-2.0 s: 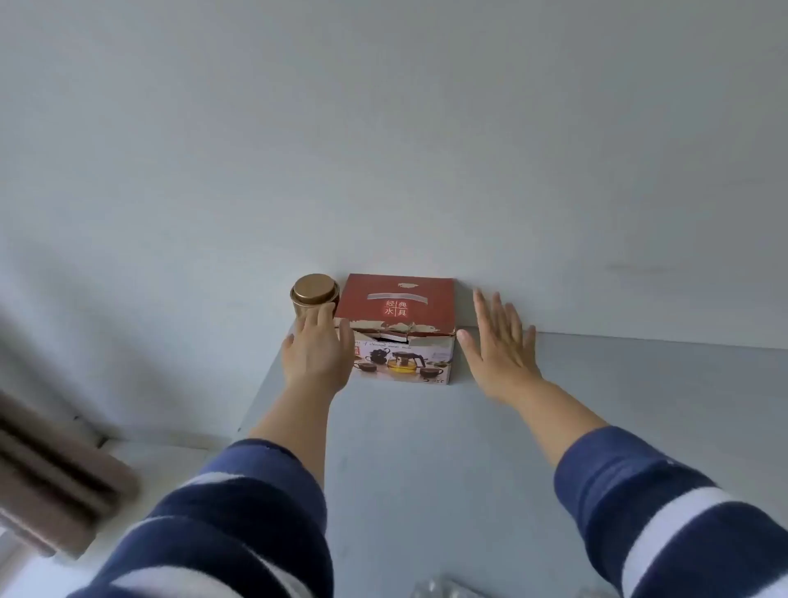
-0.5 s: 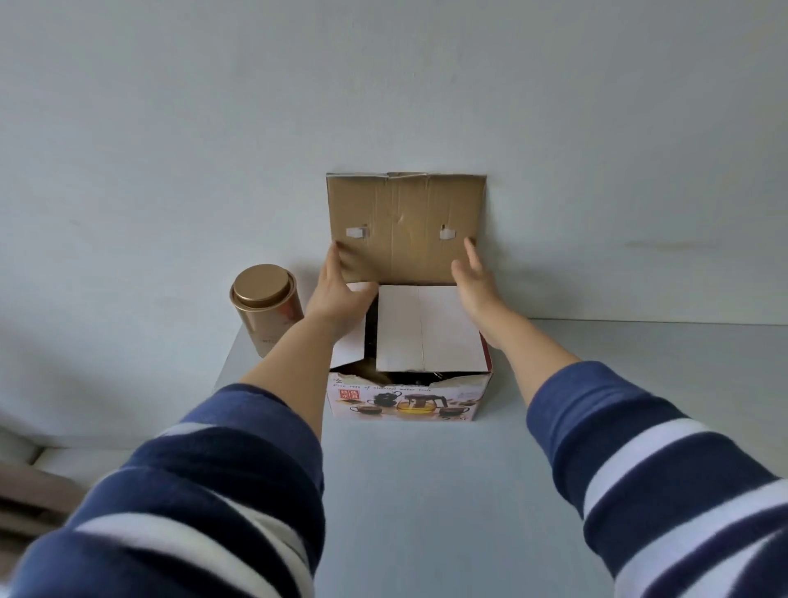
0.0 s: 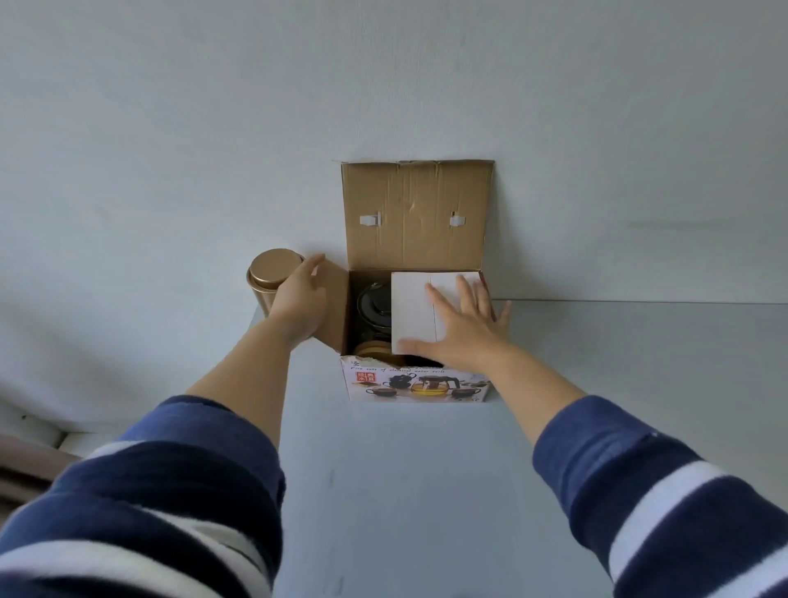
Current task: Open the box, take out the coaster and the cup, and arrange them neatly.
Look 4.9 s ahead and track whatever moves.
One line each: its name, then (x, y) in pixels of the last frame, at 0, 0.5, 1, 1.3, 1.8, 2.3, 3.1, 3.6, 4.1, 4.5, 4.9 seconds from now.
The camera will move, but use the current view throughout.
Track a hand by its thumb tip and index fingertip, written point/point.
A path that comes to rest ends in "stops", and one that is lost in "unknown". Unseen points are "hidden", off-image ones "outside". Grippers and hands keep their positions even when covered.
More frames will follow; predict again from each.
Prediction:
round bamboo coaster: hidden (382, 351) hidden hidden hidden (393, 356) (435, 296) (637, 340) (641, 338) (627, 320) (627, 320)
round bamboo coaster: hidden (378, 358) hidden hidden hidden (382, 362) (437, 286) (645, 333) (644, 325) (636, 314) (640, 317)
round bamboo coaster: hidden (454, 308) (454, 308) (448, 304) (447, 299) (450, 299) (514, 274) (712, 341) (719, 332) (718, 321) (718, 321)
round bamboo coaster: hidden (454, 299) (454, 299) (447, 296) (444, 294) (447, 293) (512, 269) (708, 336) (713, 326) (710, 316) (721, 314)
left hand: (314, 286)/(319, 255) (342, 326)/(342, 321) (383, 347)/(369, 345) (389, 359)/(370, 355) (382, 360)/(360, 352) (400, 365)/(368, 356) (421, 293)/(422, 273) (611, 364)/(614, 354) (628, 364)/(638, 351) (642, 343)/(615, 301) (665, 332)/(614, 294)
right hand: (398, 341)/(429, 280) (554, 294)/(543, 289) (522, 336)/(542, 314) (437, 318)/(450, 283) (433, 319)/(448, 288) (435, 316)/(447, 286) (493, 296)/(517, 259) (694, 359)/(715, 328) (704, 343)/(716, 320) (695, 333)/(709, 305) (709, 331)/(736, 304)

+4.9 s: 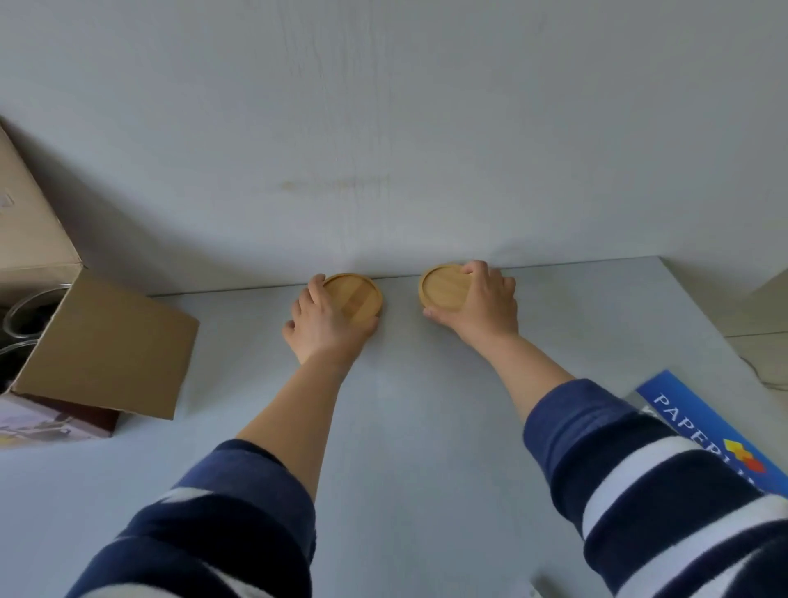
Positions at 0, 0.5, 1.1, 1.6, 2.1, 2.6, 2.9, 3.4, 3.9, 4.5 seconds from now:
round bamboo coaster: (352, 300) (355, 398) stops
round bamboo coaster: (447, 287) (479, 389) stops
glass cup with black handle: (12, 364) (12, 364) (12, 363) (12, 363) (21, 360) outside (229, 274) (345, 287) stops
glass cup with black handle: (37, 313) (37, 313) (37, 313) (36, 311) (36, 299) (155, 212) (370, 251) (456, 282) stops
left hand: (375, 316)/(319, 275) (382, 419)/(307, 367) (37, 366)/outside (22, 376)/outside (35, 375)/outside (23, 296)/outside (252, 286)/(208, 253) (359, 299)/(325, 266) (288, 285)/(264, 255) outside
right hand: (424, 310)/(464, 273) (452, 418)/(487, 383) (251, 360)/(280, 325) outside/(78, 274) outside/(74, 267) (85, 221)/(174, 196) (323, 251)/(388, 239) (424, 284)/(472, 278) (422, 278)/(472, 246) (41, 305)/(38, 275)

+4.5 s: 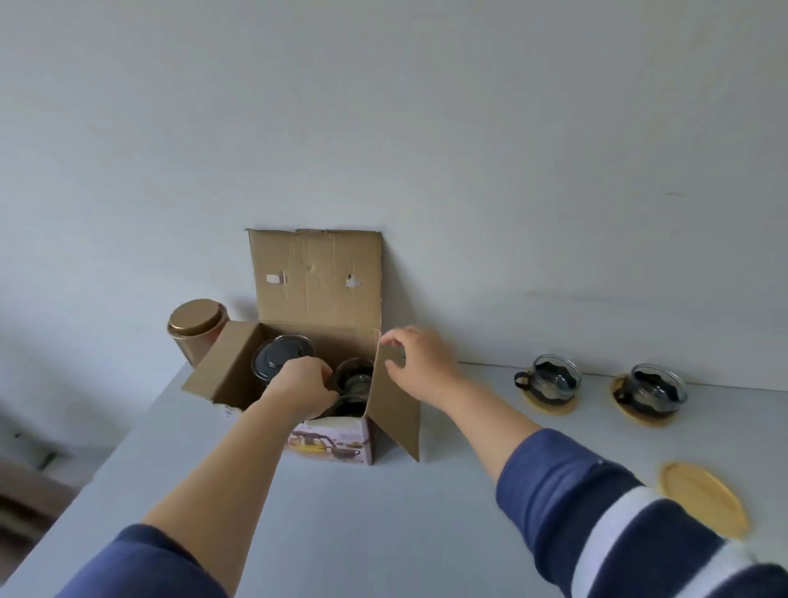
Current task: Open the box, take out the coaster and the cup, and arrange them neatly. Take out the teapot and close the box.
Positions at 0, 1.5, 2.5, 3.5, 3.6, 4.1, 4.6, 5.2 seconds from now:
glass cup with black handle: (348, 409) (346, 395) (588, 459) (585, 470) stops
glass cup with black handle: (355, 379) (450, 347) (702, 474) (703, 488) stops
glass teapot with black lid: (283, 361) (283, 361) (283, 361) (283, 361) (283, 361) (283, 361) (282, 364) (349, 308)
left hand: (333, 393)/(333, 388) (359, 410)/(335, 394) (617, 487)/(581, 424) (493, 425)/(477, 383) (446, 420)/(441, 385) (280, 409)/(253, 362) (280, 420)/(231, 357) (272, 413)/(220, 355)
right hand: (386, 359)/(380, 338) (455, 376)/(451, 318) (693, 502)/(702, 441) (624, 471)/(607, 406) (580, 463)/(563, 401) (330, 395)/(335, 372) (272, 384)/(287, 410) (349, 306)/(365, 328)

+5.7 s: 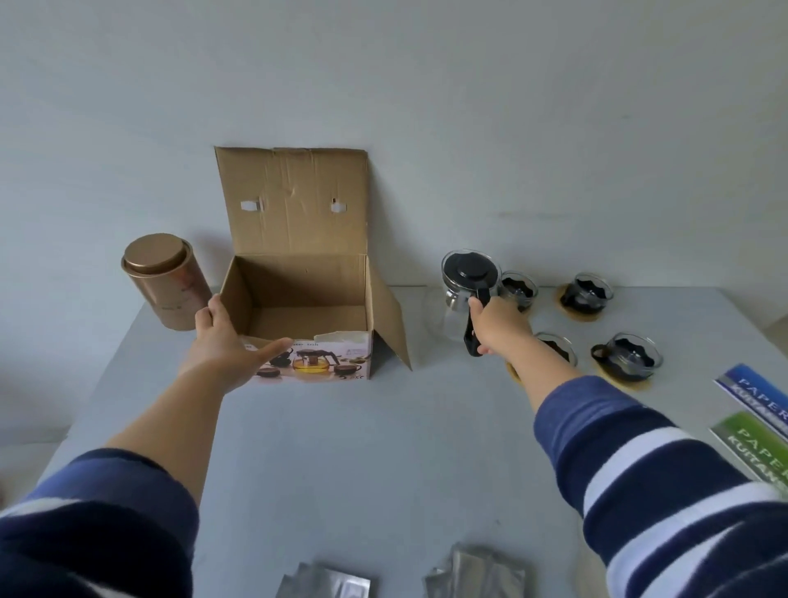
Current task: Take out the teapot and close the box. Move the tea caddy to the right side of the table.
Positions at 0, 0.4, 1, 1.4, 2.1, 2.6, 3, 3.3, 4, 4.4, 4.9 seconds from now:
red cardboard tea set box: (302, 308) (302, 310) (305, 309) (287, 315) (294, 314) (294, 302) (294, 304) (295, 305) (298, 303) (308, 296) (308, 296)
left hand: (290, 341)/(216, 291) (290, 341)/(219, 292) (222, 330)/(189, 319) (201, 322)/(212, 293) (256, 340)/(214, 290) (266, 328)/(217, 278) (214, 309)/(203, 285) (214, 312)/(198, 280) (222, 303)/(204, 273) (180, 423)/(179, 390) (178, 440)/(181, 403)
right hand: (470, 295)/(480, 324) (474, 301)/(483, 319) (392, 359)/(393, 368) (396, 318)/(408, 311) (327, 273)/(344, 240) (303, 250)/(356, 212) (348, 293)/(345, 275) (350, 300)/(348, 282) (350, 304)/(346, 286) (176, 310)/(154, 275) (144, 302)/(207, 270)

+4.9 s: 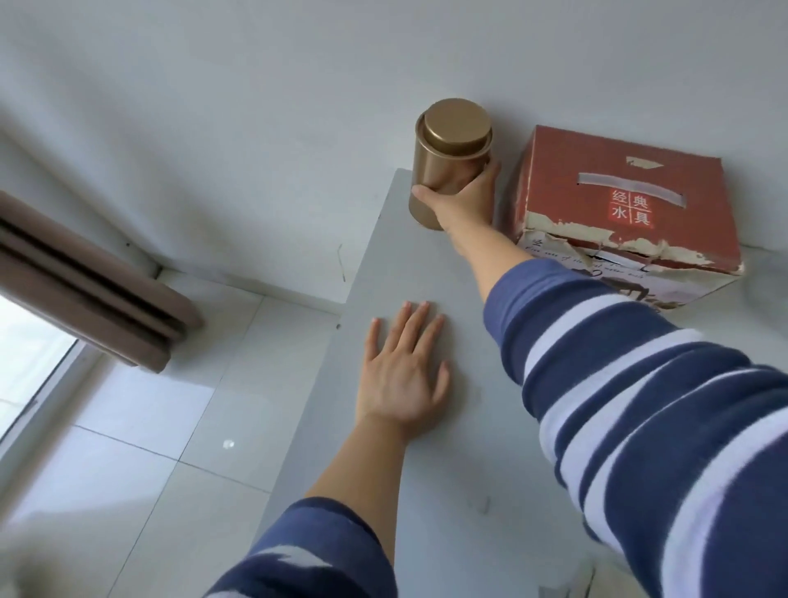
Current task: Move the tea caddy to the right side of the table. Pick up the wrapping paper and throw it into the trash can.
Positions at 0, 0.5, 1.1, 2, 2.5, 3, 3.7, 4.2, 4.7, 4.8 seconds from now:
gold metal tea caddy: (449, 163) (472, 164) outside outside outside outside stops
silver foil wrappers: (609, 577) (609, 577) (609, 577) (609, 577) (609, 577) (609, 577) outside outside outside outside
left hand: (444, 361)/(436, 316) (445, 352)/(437, 308) outside outside outside outside outside/(616, 562) outside outside outside
right hand: (412, 188)/(476, 161) (428, 198)/(503, 149) outside outside outside outside outside outside outside outside

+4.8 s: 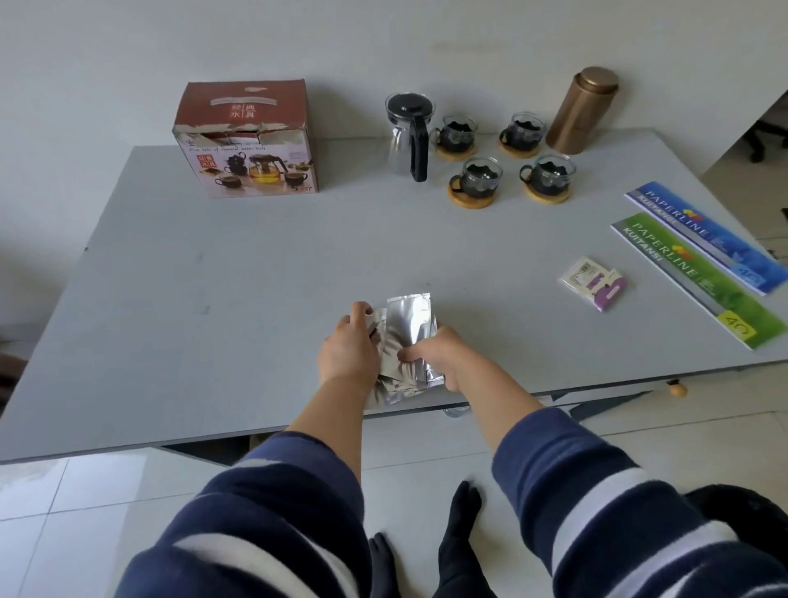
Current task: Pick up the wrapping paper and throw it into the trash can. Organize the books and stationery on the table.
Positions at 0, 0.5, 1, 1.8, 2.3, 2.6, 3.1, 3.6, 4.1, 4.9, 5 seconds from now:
silver foil wrappers: (405, 345) (562, 323) outside (711, 559) (696, 543) (696, 543) (696, 543) (696, 543) hidden hidden hidden
small white and purple stationery pack: (593, 282) (593, 282) (593, 282) (593, 282) (593, 282) (593, 282) (593, 282) (601, 290) (651, 216) (659, 158) (655, 147)
green Paperline receipt book: (698, 279) (698, 279) (698, 279) (698, 279) (698, 279) (698, 279) (698, 279) (681, 281) (667, 279) (637, 219) (640, 209)
blue Paperline receipt book: (707, 235) (707, 235) (707, 235) (707, 235) (707, 235) (707, 235) (707, 235) (707, 235) (707, 235) (685, 228) (675, 216)
left hand: (368, 331)/(366, 309) (557, 287)/(557, 268) outside outside/(782, 500) outside outside (709, 278)/(688, 265) (618, 290)/(568, 273) (640, 201)/(633, 209) (650, 142)/(638, 148) (646, 134)/(634, 142)
right hand: (398, 361)/(413, 338) (597, 327)/(621, 326) outside outside outside outside outside (701, 308)/(732, 281) (693, 279)/(686, 262) (664, 213)/(684, 193) (667, 196)/(675, 177)

